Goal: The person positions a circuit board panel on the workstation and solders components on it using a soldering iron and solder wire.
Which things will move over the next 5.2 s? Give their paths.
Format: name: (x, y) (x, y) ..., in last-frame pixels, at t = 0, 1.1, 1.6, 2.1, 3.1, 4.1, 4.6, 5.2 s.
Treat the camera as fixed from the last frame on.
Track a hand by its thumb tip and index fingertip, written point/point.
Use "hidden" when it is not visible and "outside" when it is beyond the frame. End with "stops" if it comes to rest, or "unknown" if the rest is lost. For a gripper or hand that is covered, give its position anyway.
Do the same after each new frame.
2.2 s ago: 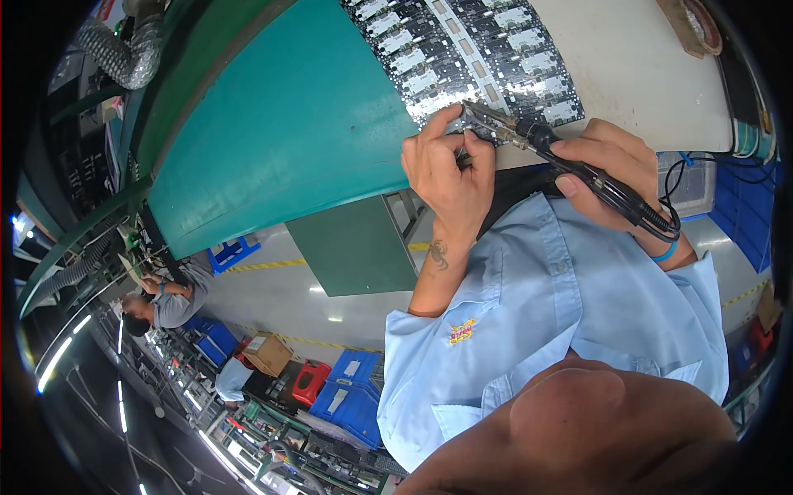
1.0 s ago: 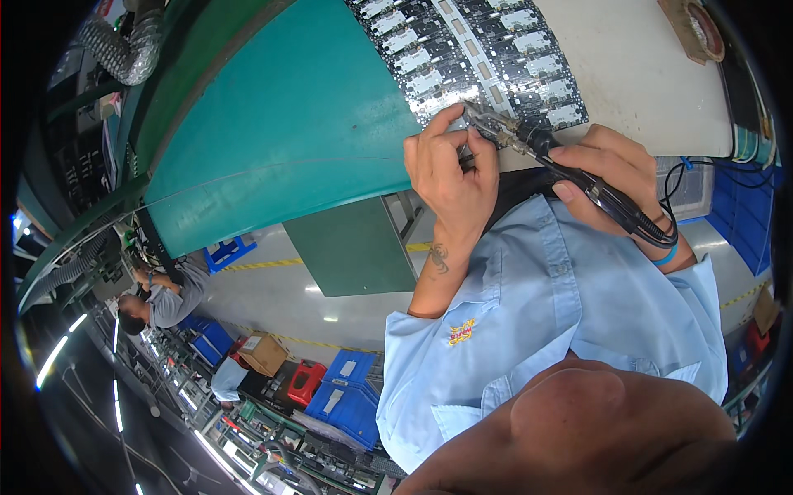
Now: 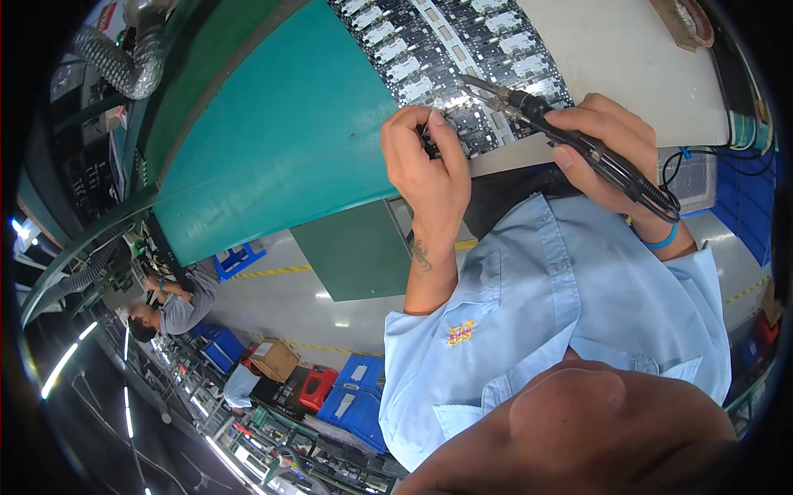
black soldering iron: (570, 136) (556, 139) (554, 140) (559, 137) (609, 90) (543, 112) (540, 114) (550, 113)
thin solder wire: hidden (223, 145) (257, 153) (227, 153) (199, 120) (209, 103) (209, 102) (224, 123)
left hand: (442, 127)/(434, 122) (446, 118)/(446, 116) (450, 119)/(449, 117) (451, 120)/(450, 117) (428, 93)/(424, 91) (435, 100)/(433, 97) stops
right hand: (554, 151)/(547, 120) (542, 152)/(535, 121) (541, 154)/(531, 124) (547, 154)/(537, 122) (610, 116)/(607, 69) (537, 132)/(521, 96) (537, 137)/(520, 99) (543, 135)/(528, 97)

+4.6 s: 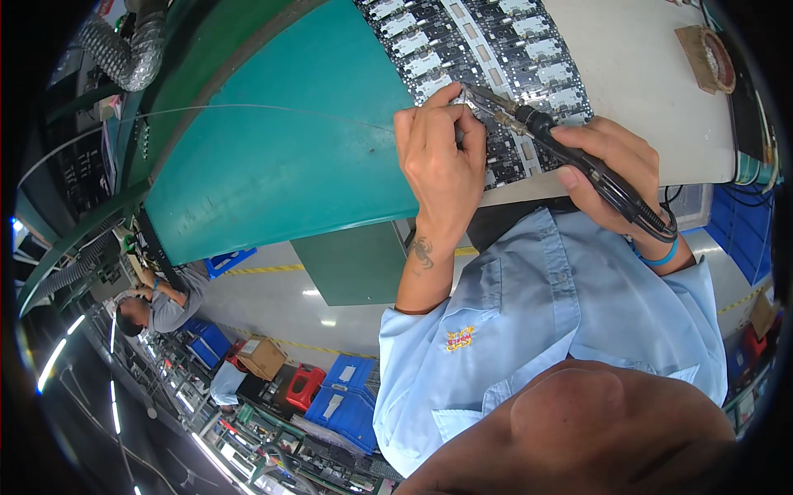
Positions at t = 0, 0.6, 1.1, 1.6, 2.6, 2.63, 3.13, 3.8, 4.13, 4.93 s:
black circuit board panel: (478, 59) (478, 59) (478, 59) (478, 59) (478, 59) (478, 59) (477, 62) (489, 44) (485, 55) (497, 103)
black soldering iron: (571, 152) (581, 153) (588, 141) (581, 143) (649, 124) (665, 126) (696, 116) (610, 92) (611, 118) (639, 155)
thin solder wire: (217, 105) (233, 130) (200, 107) (210, 95) (184, 146) (182, 147) hidden hidden hidden (235, 130)
left hand: (462, 121)/(463, 118) (462, 121)/(465, 119) (444, 115)/(445, 108) (438, 91)/(450, 82) (415, 83)/(412, 77) (412, 83)/(407, 77) (385, 57)/(382, 55) (365, 1)/(363, 1) (358, 3)/(349, 9) (403, 96)/(394, 100)
right hand: (564, 173)/(555, 137) (571, 173)/(563, 136) (580, 162)/(574, 125) (574, 163)/(564, 129) (646, 148)/(649, 112) (662, 143)/(668, 108) (685, 138)/(694, 113) (598, 135)/(606, 101) (592, 145)/(599, 116) (623, 191)/(637, 151)

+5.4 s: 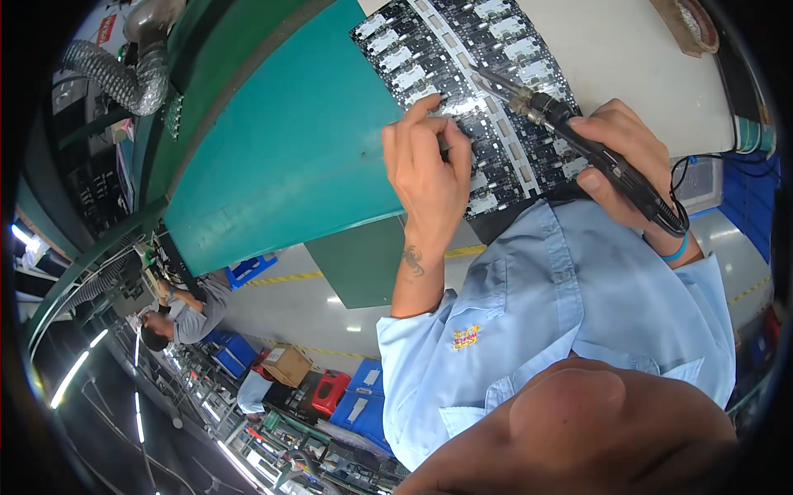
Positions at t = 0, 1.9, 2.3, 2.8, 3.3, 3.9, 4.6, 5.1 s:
black soldering iron: (580, 140) (556, 141) (551, 140) (566, 133) (567, 119) (557, 113) (555, 105) (566, 103)
thin solder wire: hidden (273, 168) (273, 165) (294, 158) (316, 152) (306, 146) (295, 139) (276, 117)
left hand: (449, 129)/(445, 127) (451, 126)/(453, 126) (451, 126)/(453, 124) (450, 125)/(452, 123) (435, 111)/(430, 104) (440, 104)/(439, 98) (428, 90)/(423, 88) (427, 79)/(427, 74)
right hand: (572, 174)/(567, 123) (548, 160)/(534, 119) (543, 162)/(530, 121) (555, 156)/(544, 113) (560, 141)/(548, 98) (547, 132)/(532, 90) (548, 128)/(533, 85) (558, 125)/(547, 80)

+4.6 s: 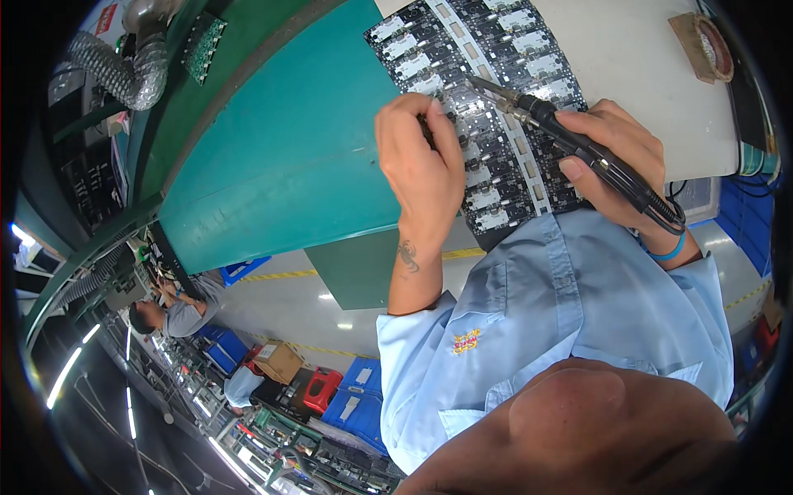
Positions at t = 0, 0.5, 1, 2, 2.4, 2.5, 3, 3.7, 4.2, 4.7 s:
black soldering iron: (575, 142) (586, 141) (591, 145) (580, 146) (572, 145) (571, 144) (564, 147) (577, 143) (599, 140) (729, 135)
thin solder wire: (304, 156) (283, 130) (277, 126) (232, 166) (257, 172) (257, 171) (257, 168) (229, 167) (187, 177) (209, 131)
left hand: (445, 111)/(441, 110) (443, 98)/(444, 92) (442, 99)/(443, 90) (457, 120)/(458, 117) (458, 121)/(457, 118) (458, 121)/(457, 119) (458, 123)/(459, 121) (456, 122)/(456, 119) (429, 95)/(426, 90) (371, 59)/(364, 55)
right hand: (564, 162)/(557, 121) (574, 161)/(571, 118) (579, 165)/(576, 122) (567, 166)/(561, 125) (561, 165)/(552, 124) (560, 164)/(550, 123) (555, 167)/(545, 124) (565, 162)/(558, 120) (586, 159)/(585, 116) (719, 141)/(731, 122)

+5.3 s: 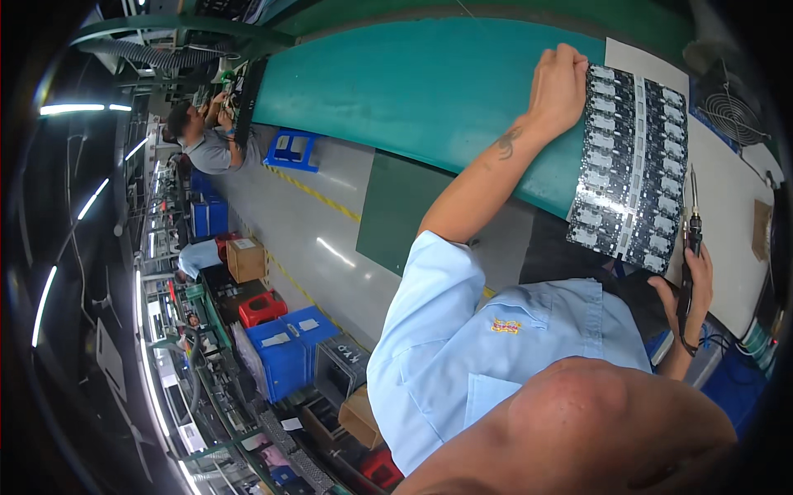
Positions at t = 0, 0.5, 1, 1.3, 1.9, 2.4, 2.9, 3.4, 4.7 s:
black soldering iron: (693, 254) (695, 249) (698, 254) (717, 243) (730, 234) (719, 207) (679, 203) (666, 199) (661, 197)
thin solder wire: (468, 12) (475, 6) (451, 2) (437, 7) outside outside (455, 7) (450, 17) (449, 29)
left hand: (582, 66)/(577, 65) (579, 61)/(575, 61) (569, 53)/(565, 54) (549, 50)/(543, 49) (523, 25)/(521, 32) (600, 96)/(595, 91) (598, 142)/(603, 137) (595, 145)/(602, 142) (595, 146)/(602, 144)
right hand: (659, 277)/(687, 248) (660, 278)/(685, 249) (664, 285)/(692, 255) (678, 270)/(712, 243) (717, 251)/(731, 223) (709, 222)/(719, 188) (667, 213)/(677, 183) (655, 211)/(663, 180) (650, 210)/(658, 179)

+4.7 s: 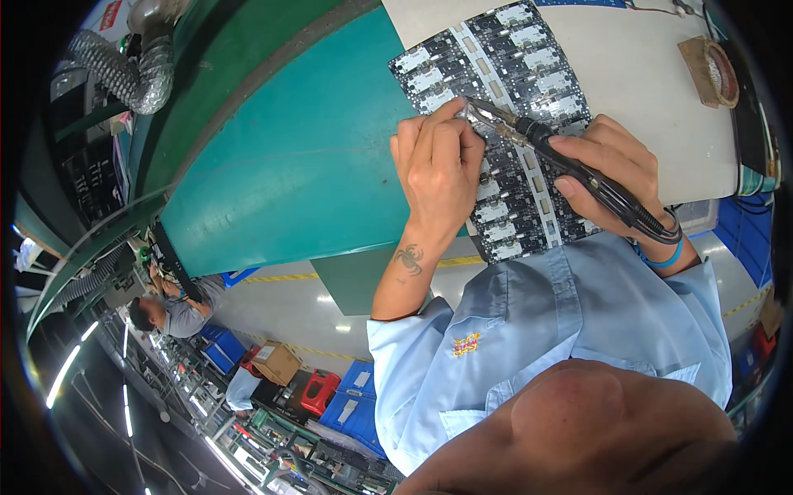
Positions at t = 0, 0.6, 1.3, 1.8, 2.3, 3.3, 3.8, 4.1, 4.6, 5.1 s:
black soldering iron: (567, 161) (587, 155) (572, 133) (565, 137) (564, 137) (585, 107) (560, 109) (559, 108) (554, 112) (553, 112)
thin solder wire: (235, 165) (213, 140) (208, 117) (215, 152) (211, 121) (219, 116) (223, 141) (221, 114) (216, 147) (212, 114)
left hand: (461, 136)/(467, 136) (458, 135)/(460, 132) (451, 110)/(450, 108) (451, 113)/(451, 112) (453, 112)/(454, 109) (427, 80)/(426, 77) (440, 88)/(442, 83) stops
right hand: (562, 181)/(553, 144) (578, 171)/(571, 135) (566, 150)/(554, 117) (561, 156)/(549, 118) (559, 156)/(546, 121) (576, 122)/(564, 84) (559, 128)/(543, 93) (559, 128)/(541, 93) (553, 129)/(534, 96) (551, 128)/(534, 95)

